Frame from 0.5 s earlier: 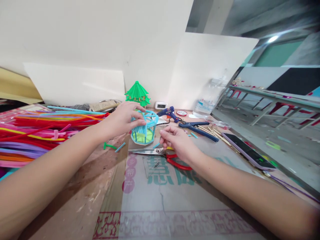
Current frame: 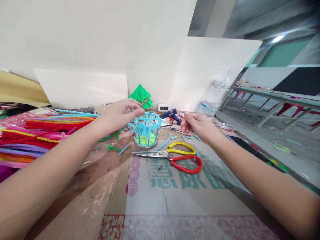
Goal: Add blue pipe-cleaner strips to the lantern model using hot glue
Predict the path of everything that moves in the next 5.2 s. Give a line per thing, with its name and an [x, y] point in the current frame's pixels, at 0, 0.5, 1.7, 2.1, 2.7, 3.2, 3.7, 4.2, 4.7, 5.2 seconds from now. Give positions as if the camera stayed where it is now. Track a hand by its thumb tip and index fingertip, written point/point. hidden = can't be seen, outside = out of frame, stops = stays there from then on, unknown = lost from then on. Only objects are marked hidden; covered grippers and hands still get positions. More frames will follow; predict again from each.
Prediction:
short blue pipe-cleaner strip: [123, 149] [123, 149] [123, 149] [123, 149] [152, 144] hidden hidden hidden hidden hidden
short blue pipe-cleaner strip: hidden hidden hidden hidden hidden hidden hidden hidden [184, 127] [174, 126]
left hand: [147, 112]/[145, 115] [174, 140]/[172, 147] unknown
right hand: [180, 113]/[180, 127] [164, 138]/[168, 146] [191, 115]/[198, 117] [185, 122]/[180, 119] [162, 144]/[155, 143] [173, 136]/[170, 141] [166, 149]/[171, 152] [188, 135]/[182, 135] [186, 130]/[184, 128] [174, 131]/[178, 135]

